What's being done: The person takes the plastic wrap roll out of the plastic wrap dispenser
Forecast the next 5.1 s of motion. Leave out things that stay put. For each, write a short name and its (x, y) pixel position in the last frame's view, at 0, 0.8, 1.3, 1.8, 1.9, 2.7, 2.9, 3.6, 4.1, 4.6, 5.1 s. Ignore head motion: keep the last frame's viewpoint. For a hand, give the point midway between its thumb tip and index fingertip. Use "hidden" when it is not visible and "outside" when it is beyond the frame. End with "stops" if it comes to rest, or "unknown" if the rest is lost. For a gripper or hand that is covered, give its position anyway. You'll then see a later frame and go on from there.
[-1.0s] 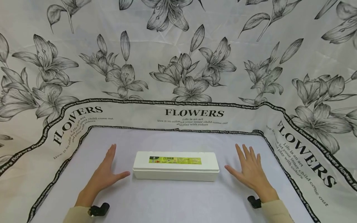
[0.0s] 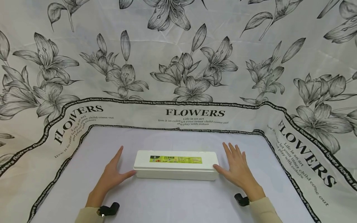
white dispenser lid with yellow-green label: (176, 160) (176, 160) (176, 160) (176, 160) (176, 160) (176, 160) (176, 160) (176, 158) (176, 160) (178, 157) (187, 152)
left hand: (136, 157) (147, 162) stops
right hand: (224, 153) (210, 160) (209, 161) (204, 161) (205, 161) (204, 161) (205, 162) (205, 162) (205, 163) (209, 161) (216, 160)

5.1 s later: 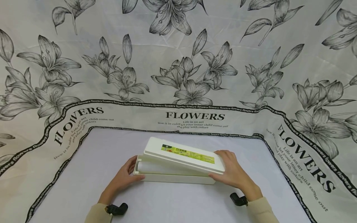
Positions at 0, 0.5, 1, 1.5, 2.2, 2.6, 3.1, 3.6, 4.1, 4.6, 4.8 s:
white dispenser lid with yellow-green label: (187, 155) (195, 153) (203, 150) (208, 151) (219, 153) (227, 155) (237, 157) (246, 159) (253, 161) (259, 161) (260, 162)
right hand: (216, 163) (222, 164) (229, 163) (233, 164) (242, 167) (250, 170) (262, 173) (270, 176) (277, 178) (281, 178) (283, 178)

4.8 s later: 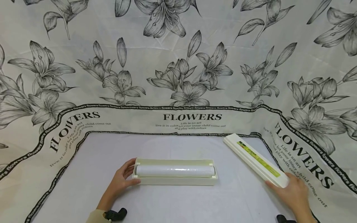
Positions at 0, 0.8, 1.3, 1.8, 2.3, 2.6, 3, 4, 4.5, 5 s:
right hand: (282, 176) (284, 176) (284, 177) (284, 177) (284, 179) (284, 179) (282, 175) (250, 162) (236, 161) (225, 161)

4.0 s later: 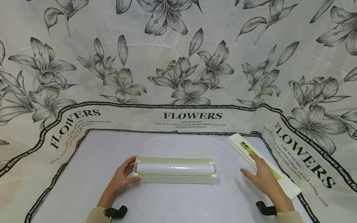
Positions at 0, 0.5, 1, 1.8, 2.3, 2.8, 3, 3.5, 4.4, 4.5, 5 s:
right hand: (250, 161) (236, 160) (226, 160) (212, 166) (210, 167) (209, 167) (208, 167) (208, 167) stops

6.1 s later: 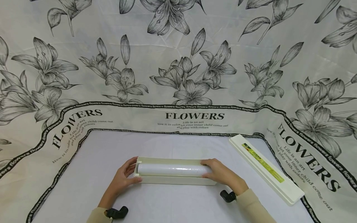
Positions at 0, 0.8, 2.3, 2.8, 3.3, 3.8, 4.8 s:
plastic wrap roll: (177, 170) (177, 169) (176, 171) (177, 170) (184, 167) (192, 166) (212, 162)
right hand: (206, 169) (207, 168) (206, 172) (207, 173) (214, 172) (222, 172) (238, 174)

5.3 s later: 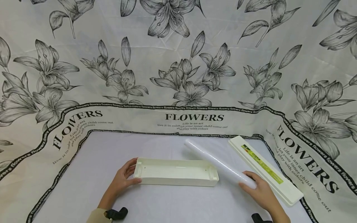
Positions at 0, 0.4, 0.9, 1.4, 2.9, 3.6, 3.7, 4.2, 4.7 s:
plastic wrap roll: (220, 164) (229, 164) (235, 166) (240, 166) stops
right hand: (244, 177) (252, 179) (259, 181) (264, 183) (267, 183) (265, 180) (264, 180) (262, 182) (260, 183)

